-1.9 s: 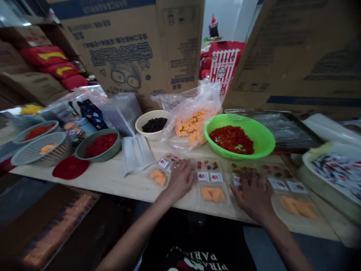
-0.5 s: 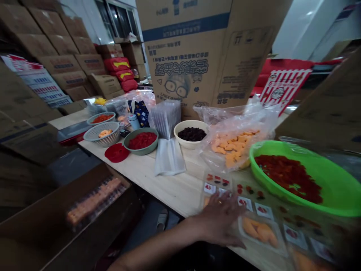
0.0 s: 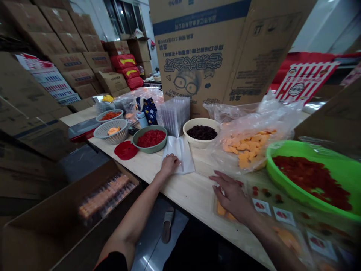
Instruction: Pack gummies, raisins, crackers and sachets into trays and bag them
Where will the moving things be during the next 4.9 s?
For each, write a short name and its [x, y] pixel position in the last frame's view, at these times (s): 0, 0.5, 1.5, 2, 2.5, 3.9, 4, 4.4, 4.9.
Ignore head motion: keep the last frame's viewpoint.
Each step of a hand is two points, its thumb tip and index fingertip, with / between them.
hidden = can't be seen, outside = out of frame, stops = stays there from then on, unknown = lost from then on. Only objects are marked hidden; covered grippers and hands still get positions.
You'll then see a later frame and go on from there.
clear tray of snacks: [228, 198] [228, 198] [253, 235] [277, 270] [252, 249] [208, 198] [208, 199] [207, 190] [225, 188]
clear plastic bag: [179, 154] [179, 159] [206, 179] [214, 178] [219, 175] [209, 195] [209, 195] [207, 190] [224, 190]
left hand: [180, 162]/[178, 163] [179, 173]/[182, 169] [200, 201]/[213, 188] [198, 188]/[212, 178] [202, 200]/[229, 192] [209, 227]/[211, 204] [210, 226]/[209, 201] [206, 215]/[203, 198] [207, 211]/[214, 209]
right hand: [216, 186]/[209, 177] [196, 171]/[193, 169] unknown

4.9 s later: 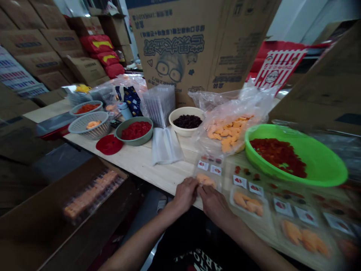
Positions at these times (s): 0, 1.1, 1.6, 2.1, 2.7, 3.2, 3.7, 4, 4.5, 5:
clear tray of snacks: [208, 172] [215, 168] stops
clear tray of snacks: [248, 191] [248, 191] [248, 191] [248, 191] [248, 191] [240, 185] [220, 222] [218, 206] [211, 200] [209, 193]
clear plastic bag: [208, 173] [218, 170] stops
clear plastic bag: hidden [174, 155] [186, 155] [203, 156] [199, 153] [197, 153] [196, 149] [192, 151] [184, 151] [181, 149]
left hand: [193, 194]/[199, 191] [181, 165]/[180, 168] [182, 172]/[187, 162] [197, 174]/[203, 164] [189, 175]/[203, 166] [196, 179]/[206, 172] [194, 179]/[209, 167] [187, 180]/[208, 171] [182, 179]/[201, 170] [189, 181]/[206, 172]
right hand: [208, 201]/[196, 193] [185, 173]/[185, 165] [199, 169]/[195, 166] [209, 171]/[205, 167] [262, 191]/[262, 187] [247, 181]/[248, 180] [230, 205]/[216, 195] [225, 192]/[217, 183] [218, 188]/[212, 180] [215, 180]/[211, 173]

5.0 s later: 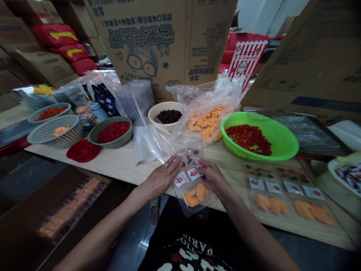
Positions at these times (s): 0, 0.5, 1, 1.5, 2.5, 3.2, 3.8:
clear tray of snacks: [192, 155] [192, 155] [192, 155] [187, 156] [184, 157] stops
clear tray of snacks: [191, 183] [188, 179] [184, 176] [180, 175] [169, 171] [165, 174] [153, 162]
clear plastic bag: [192, 155] [192, 155] [192, 155] [185, 156] [182, 160] stops
clear plastic bag: [160, 145] [187, 158] [182, 162] [178, 162] [168, 158] [163, 163] [154, 162]
left hand: [171, 175]/[186, 164] [190, 208]/[184, 168] [182, 204]/[183, 172] [193, 198]/[182, 170] [163, 166]/[158, 162] [160, 177]/[156, 162] [153, 182]/[157, 171]
right hand: [195, 170]/[191, 164] [193, 170]/[193, 161] [177, 164]/[174, 160] [184, 154]/[182, 151] [185, 168]/[179, 164] [161, 164]/[158, 161] [156, 180]/[153, 179]

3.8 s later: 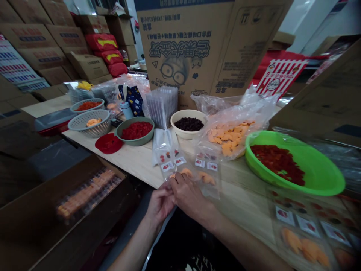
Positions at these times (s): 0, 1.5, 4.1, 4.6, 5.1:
clear tray of snacks: [174, 166] [206, 176] hidden hidden hidden
clear plastic bag: [174, 166] [206, 176] hidden hidden hidden
left hand: [172, 187]/[176, 177] [198, 195]/[200, 195] unknown
right hand: [175, 186]/[171, 183] [219, 205]/[208, 202] [162, 179]/[163, 175] [172, 188]/[170, 187] [251, 212]/[241, 205]

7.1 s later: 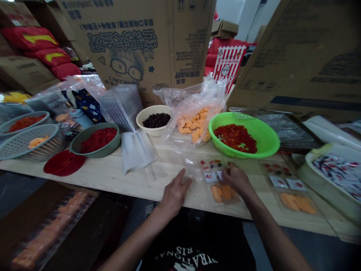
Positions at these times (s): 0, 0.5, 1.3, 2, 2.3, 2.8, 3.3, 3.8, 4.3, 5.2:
clear tray of snacks: [219, 181] [218, 183] [198, 237] [177, 234] [178, 212] [179, 213] [179, 219] [174, 220] [178, 204] [206, 194]
clear plastic bag: [189, 164] [172, 154] [139, 151] [162, 156] [139, 160] [143, 163] [141, 165] [137, 165] [134, 163] [201, 169]
left hand: [179, 185]/[189, 177] [159, 167]/[168, 168] [132, 160]/[142, 156] [155, 160]/[157, 157] [142, 175]/[150, 172] [145, 176]/[158, 170] [147, 170]/[152, 165] [143, 172]/[156, 164] [152, 193]/[164, 180] [202, 226]/[210, 196]
right hand: [225, 169]/[228, 164] [221, 176]/[218, 168] [198, 202]/[178, 185] [178, 204]/[164, 182] [180, 186]/[174, 164] [179, 190]/[175, 168] [178, 193]/[176, 167] [174, 194]/[173, 168] [181, 183]/[177, 165] [209, 186]/[201, 175]

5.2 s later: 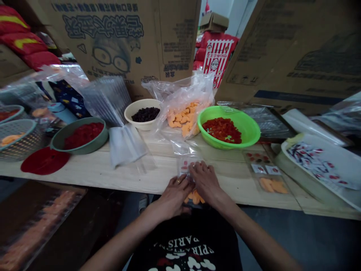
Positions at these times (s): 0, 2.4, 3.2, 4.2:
clear tray of snacks: [193, 182] [217, 172] stops
clear tray of snacks: [267, 173] [182, 184] [171, 197] [157, 194]
clear plastic bag: [189, 160] [215, 174] stops
clear plastic bag: hidden [146, 160] [142, 162] [130, 151]
left hand: [190, 212]/[197, 184] [143, 164]/[144, 167] [137, 168]/[141, 168] [132, 169]/[145, 157]
right hand: [197, 176]/[190, 166] [187, 178]/[186, 171] [181, 186]/[181, 183] [166, 182]/[169, 182]

